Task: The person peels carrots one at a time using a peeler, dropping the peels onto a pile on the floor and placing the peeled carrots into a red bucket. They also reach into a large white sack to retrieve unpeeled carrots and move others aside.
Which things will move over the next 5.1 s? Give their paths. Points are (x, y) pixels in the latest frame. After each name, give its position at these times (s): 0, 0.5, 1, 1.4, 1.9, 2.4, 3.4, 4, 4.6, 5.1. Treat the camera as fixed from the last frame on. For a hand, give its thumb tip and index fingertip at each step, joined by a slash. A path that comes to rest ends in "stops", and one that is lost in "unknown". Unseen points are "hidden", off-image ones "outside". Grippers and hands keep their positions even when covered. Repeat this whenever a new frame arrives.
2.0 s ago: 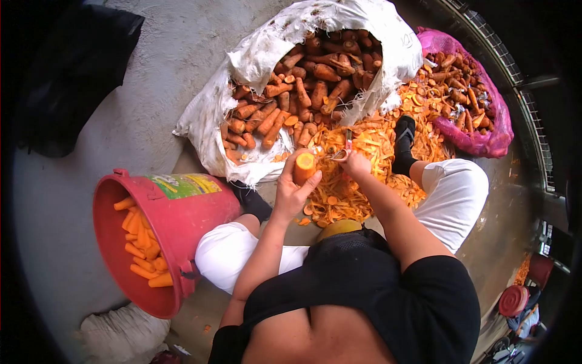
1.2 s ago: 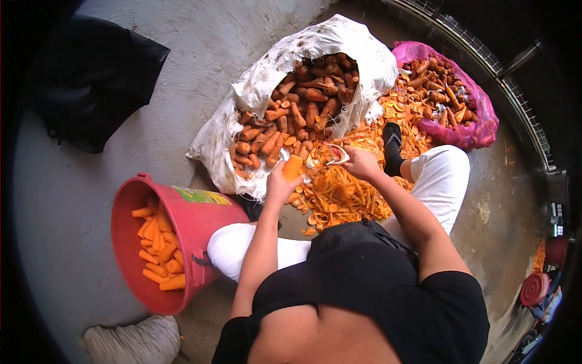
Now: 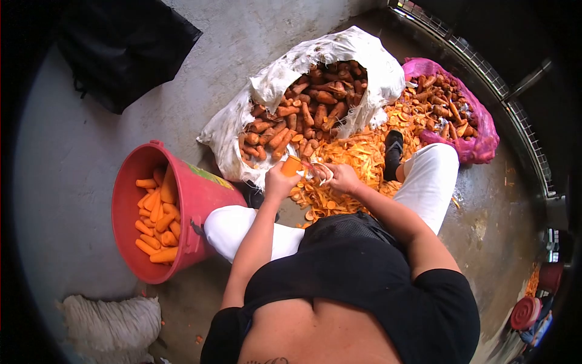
short peeled carrot: (291, 167) (277, 163) (289, 166) (284, 167) (282, 168) (298, 165) (291, 168) stops
red-handled knife: (310, 166) (345, 155) (335, 151) (332, 153) (341, 154) (316, 159) (312, 169) (309, 169) stops
white vegetable peeler: (323, 173) (345, 161) (343, 159) (342, 161) (347, 161) (324, 164) (327, 175) (324, 173) stops
left hand: (298, 174)/(291, 167) (291, 167)/(288, 164) (294, 174)/(282, 157) (290, 168)/(279, 162) (270, 159)/(284, 161) (285, 161)/(295, 162) (291, 175)/(283, 170) (281, 172)/(278, 165) (286, 175)/(281, 170) (288, 177)/(282, 170)
right hand: (321, 176)/(324, 172) (343, 162)/(346, 164) (336, 157)/(343, 166) (337, 162)/(343, 165) (341, 163)/(349, 165) (314, 161)/(317, 161) (321, 177)/(321, 171) (318, 178)/(321, 175) stops

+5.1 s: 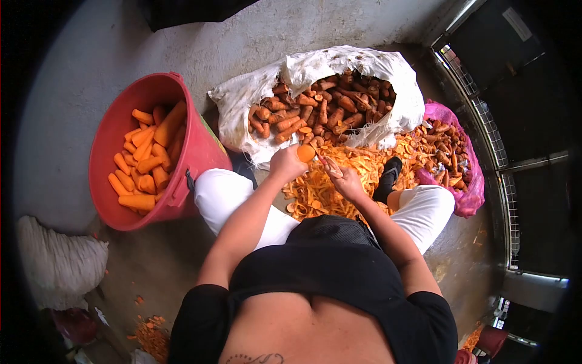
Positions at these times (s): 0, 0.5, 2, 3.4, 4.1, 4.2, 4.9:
red-handled knife: (321, 160) (322, 159) (352, 173) (351, 180) (316, 155) (313, 147) (297, 123)
white vegetable peeler: (334, 168) (334, 168) (354, 177) (352, 182) (319, 161) (314, 151) (299, 125)
left hand: (301, 162)/(298, 153) (308, 166)/(303, 157) (311, 160)/(297, 139) (204, 77)/(227, 62) (247, 79)/(255, 81) (247, 79)/(255, 81) (252, 80)/(260, 83)
right hand: (327, 172)/(330, 173) (328, 171)/(333, 173) (351, 178)/(357, 182) (346, 182)/(358, 189) (325, 161)/(330, 162) (317, 149)/(321, 149) (289, 123)/(298, 122)

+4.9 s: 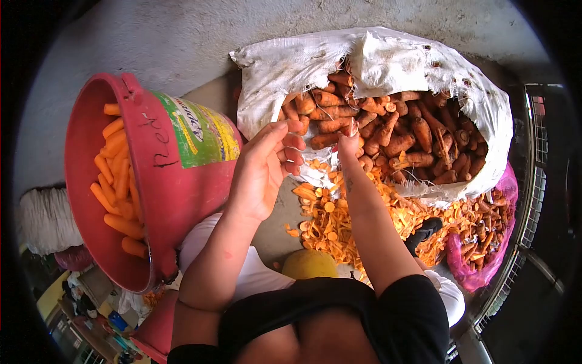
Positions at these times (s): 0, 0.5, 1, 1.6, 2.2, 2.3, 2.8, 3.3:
red-handled knife: (348, 130) (379, 135) (424, 244) (370, 271) (374, 272) (373, 274) (403, 252) (414, 271)
white vegetable peeler: (350, 134) (387, 145) (417, 261) (369, 290) (374, 294) (373, 294) (401, 257) (405, 284)
thick unpeeled carrot: hidden (349, 156) (364, 232) (360, 258) (358, 260) (357, 260) (346, 296) (339, 256)
left hand: (280, 125)/(298, 126) (332, 179)/(315, 129) (369, 255)/(360, 213) (359, 274)/(357, 247) (356, 273)/(355, 251) (357, 274)/(356, 250) (355, 309)/(356, 290) (361, 250)/(360, 244)
right hand: (338, 128)/(350, 127) (361, 150)/(374, 133) (403, 255)/(419, 244) (366, 285)/(373, 276) (370, 289)/(376, 279) (369, 290)/(374, 280) (398, 255)/(401, 250) (400, 279)/(399, 265)

